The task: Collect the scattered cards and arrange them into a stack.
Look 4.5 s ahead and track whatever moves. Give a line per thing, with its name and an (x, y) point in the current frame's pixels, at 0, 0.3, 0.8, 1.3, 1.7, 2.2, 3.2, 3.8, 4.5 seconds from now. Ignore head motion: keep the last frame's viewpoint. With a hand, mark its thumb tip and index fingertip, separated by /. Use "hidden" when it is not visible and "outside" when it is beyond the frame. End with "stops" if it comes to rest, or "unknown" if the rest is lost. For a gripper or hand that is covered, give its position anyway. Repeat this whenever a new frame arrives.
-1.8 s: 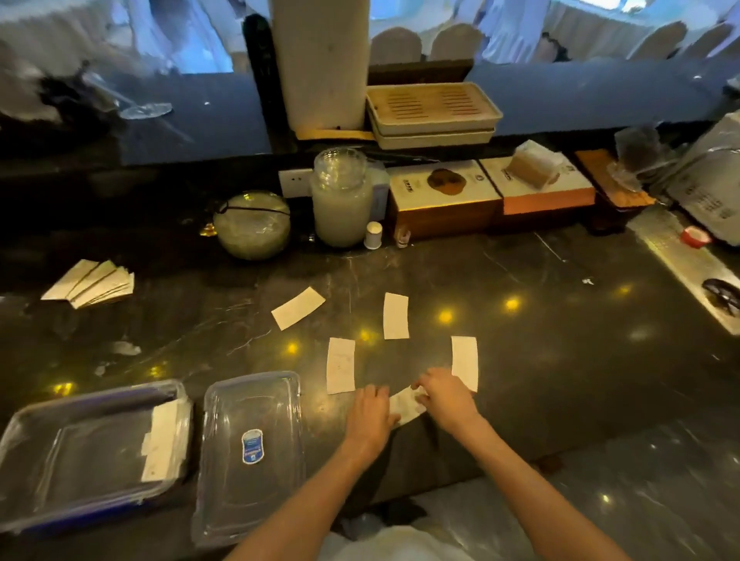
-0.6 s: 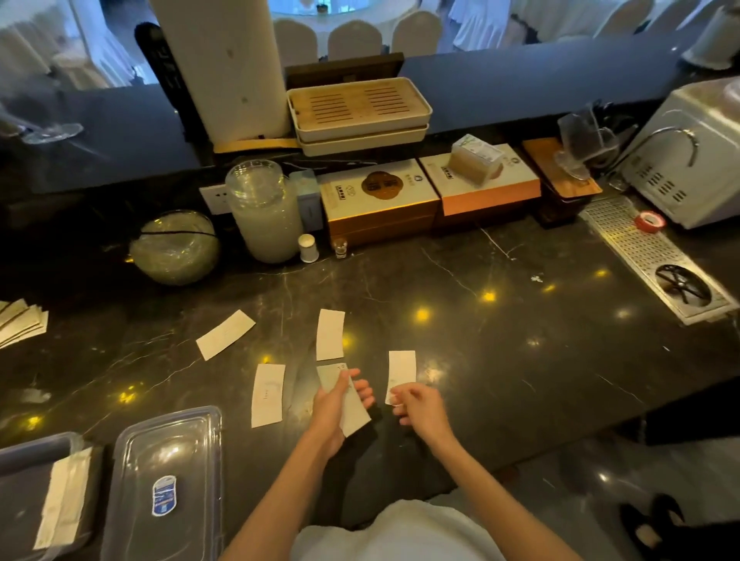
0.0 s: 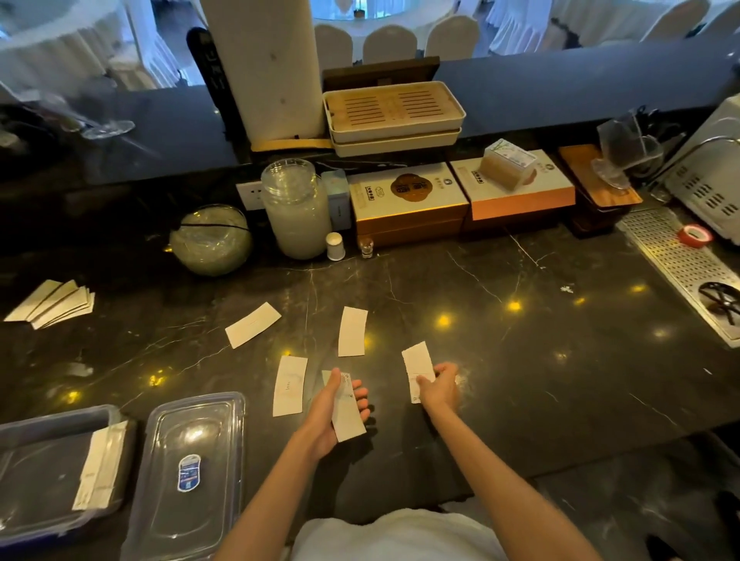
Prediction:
curved beige card: (417, 370) (385, 387) (354, 392) (303, 381) (273, 393) hidden hidden hidden hidden
curved beige card: (353, 331) (353, 331) (353, 331) (352, 330) (342, 331) (252, 389) hidden hidden hidden
curved beige card: (289, 385) (289, 385) (289, 385) (289, 385) (289, 385) (289, 385) (207, 387) (146, 413) (62, 488)
left hand: (342, 369)/(364, 386) (348, 356)/(385, 384) (363, 356)/(380, 377) (310, 357)/(326, 363) (279, 369)/(289, 368) (250, 375)/(268, 372) (134, 393)/(164, 404) (142, 399)/(168, 395) (67, 463)/(96, 446)
right hand: (422, 380)/(436, 374) (392, 371)/(383, 364) (359, 358)/(353, 338) (351, 327)/(378, 332) (345, 337)/(360, 328) (256, 385)/(263, 386) (211, 390)/(226, 374) (204, 365)/(197, 363) (248, 342)/(244, 329)

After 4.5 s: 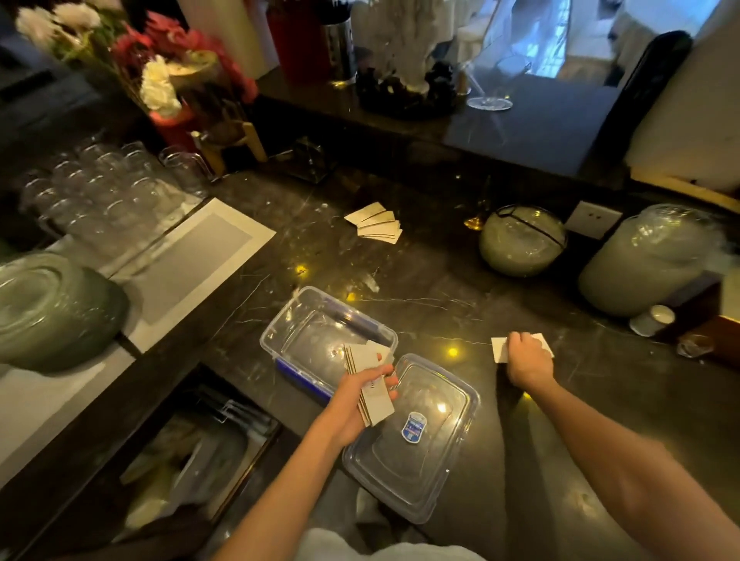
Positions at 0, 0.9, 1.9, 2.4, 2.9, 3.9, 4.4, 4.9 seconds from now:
curved beige card: (372, 384) (438, 390) hidden hidden hidden hidden hidden hidden
curved beige card: (520, 347) (506, 376) (367, 356) (314, 263) (357, 234) (367, 222) (369, 214) hidden
left hand: (389, 372)/(396, 368) (460, 370)/(469, 388) (372, 341)/(378, 344) (293, 251)/(302, 230) (335, 225)/(344, 208) (353, 220)/(353, 211) (372, 196)/(376, 194) (384, 210)/(385, 207)
right hand: (516, 358)/(514, 343) (515, 379)/(521, 372) (367, 381)/(393, 366) (309, 278)/(315, 256) (357, 237)/(362, 218) (375, 216)/(383, 202) (371, 228)/(377, 236) (381, 223)/(390, 231)

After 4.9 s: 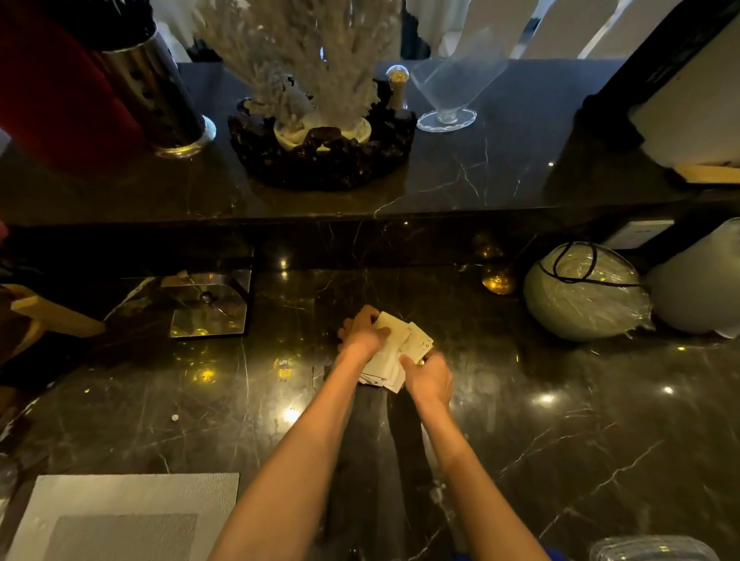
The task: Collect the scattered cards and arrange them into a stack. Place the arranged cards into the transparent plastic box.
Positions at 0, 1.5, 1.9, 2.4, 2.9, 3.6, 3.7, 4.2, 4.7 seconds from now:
bunch of beige cards: (395, 350) (426, 347) (431, 348) (434, 347) (423, 352) (413, 436) (430, 477) outside outside
left hand: (387, 329)/(378, 319) (426, 367)/(424, 328) (429, 367)/(422, 308) (432, 364)/(431, 314) (422, 371)/(425, 335) (418, 447)/(413, 419) (415, 494)/(395, 447) outside outside
right hand: (402, 356)/(415, 356) (417, 363)/(440, 318) (414, 366)/(443, 322) (420, 362)/(443, 318) (409, 378)/(426, 345) (431, 483)/(439, 447) (452, 536)/(452, 495) outside outside

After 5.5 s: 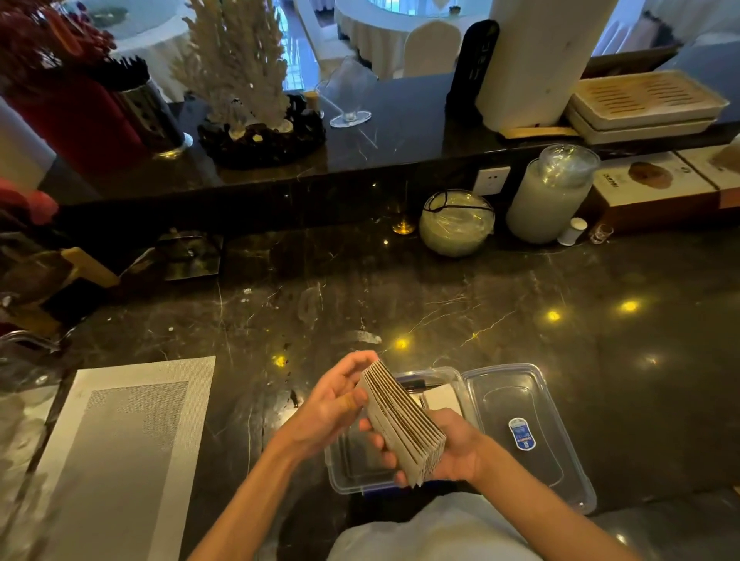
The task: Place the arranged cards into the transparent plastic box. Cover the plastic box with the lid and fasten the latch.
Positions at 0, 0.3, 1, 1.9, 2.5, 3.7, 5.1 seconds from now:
bunch of beige cards: (401, 421) (395, 398) (394, 416) (398, 421) (398, 419) (403, 431) (403, 431)
clear plastic lid with blue sticker: (524, 437) (524, 437) (524, 437) (524, 437) (524, 437) (524, 437) (543, 394)
left hand: (381, 391)/(389, 365) (370, 377)/(377, 359) (393, 426)/(395, 415) (400, 431)/(411, 419) (402, 434)/(411, 423) (351, 423)/(321, 395) (525, 339)/(527, 325)
right hand: (381, 418)/(350, 433) (398, 397)/(388, 391) (393, 424)/(400, 415) (397, 440)/(401, 425) (397, 436)/(399, 422) (476, 424)/(457, 426) (631, 481)/(641, 464)

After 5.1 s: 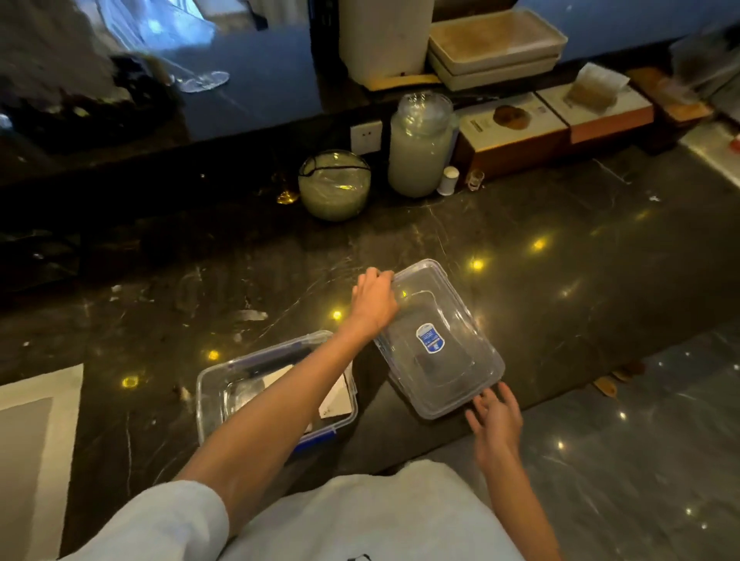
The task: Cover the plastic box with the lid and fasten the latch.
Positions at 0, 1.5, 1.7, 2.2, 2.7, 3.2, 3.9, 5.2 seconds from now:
bunch of beige cards: (281, 382) (281, 382) (281, 382) (281, 382) (281, 382) (282, 402) (256, 371) (259, 373)
clear plastic box with blue latches: (277, 396) (277, 396) (277, 396) (277, 396) (277, 396) (282, 404) (259, 381) (259, 381)
clear plastic lid with blue sticker: (435, 339) (271, 398) (272, 399) (271, 399) (272, 397) (278, 398) (254, 376) (256, 376)
stack of beige cards: (335, 394) (335, 394) (335, 394) (335, 394) (332, 388) (329, 382) (253, 332) (250, 335)
left hand: (386, 292)/(391, 278) (207, 430)/(196, 412) (209, 432)/(198, 413) (216, 403)/(193, 374) (251, 397)/(236, 363) (277, 359)/(281, 343) (226, 379)/(223, 383) (219, 376)/(216, 370)
right hand: (482, 402)/(495, 385) (339, 370)/(343, 356) (340, 372)/(345, 358) (330, 362)/(352, 330) (288, 385)/(298, 346) (320, 408)/(372, 392) (275, 340)/(317, 330) (288, 352)/(300, 348)

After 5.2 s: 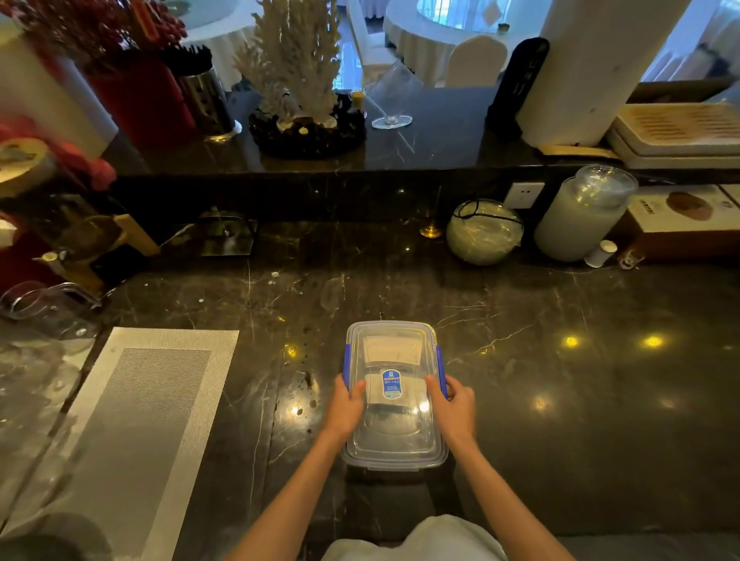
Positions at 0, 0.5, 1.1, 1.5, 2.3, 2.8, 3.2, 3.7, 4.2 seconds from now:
bunch of beige cards: (393, 389) (396, 388) (428, 388) (413, 372) (391, 374) (379, 273) (368, 236) (366, 222) (366, 222)
clear plastic box with blue latches: (393, 397) (396, 397) (428, 396) (416, 373) (396, 377) (380, 271) (368, 233) (367, 218) (367, 218)
clear plastic lid with blue sticker: (393, 391) (396, 391) (432, 389) (418, 367) (396, 370) (380, 265) (368, 227) (367, 214) (367, 214)
stack of beige cards: (393, 350) (391, 349) (398, 359) (376, 360) (352, 374) (345, 270) (338, 230) (338, 213) (338, 213)
left hand: (361, 380)/(353, 373) (369, 384)/(359, 381) (408, 335)/(398, 327) (374, 349)/(366, 335) (345, 378)/(337, 371) (337, 279)/(336, 279) (329, 238)/(326, 241) (328, 235)/(309, 225) (359, 262)/(349, 236)
right hand: (428, 379)/(434, 378) (427, 378)/(432, 368) (463, 421)/(493, 409) (465, 379)/(475, 366) (448, 373)/(447, 370) (421, 273)/(425, 276) (405, 235)/(415, 240) (404, 233)/(424, 221) (384, 264)/(391, 238)

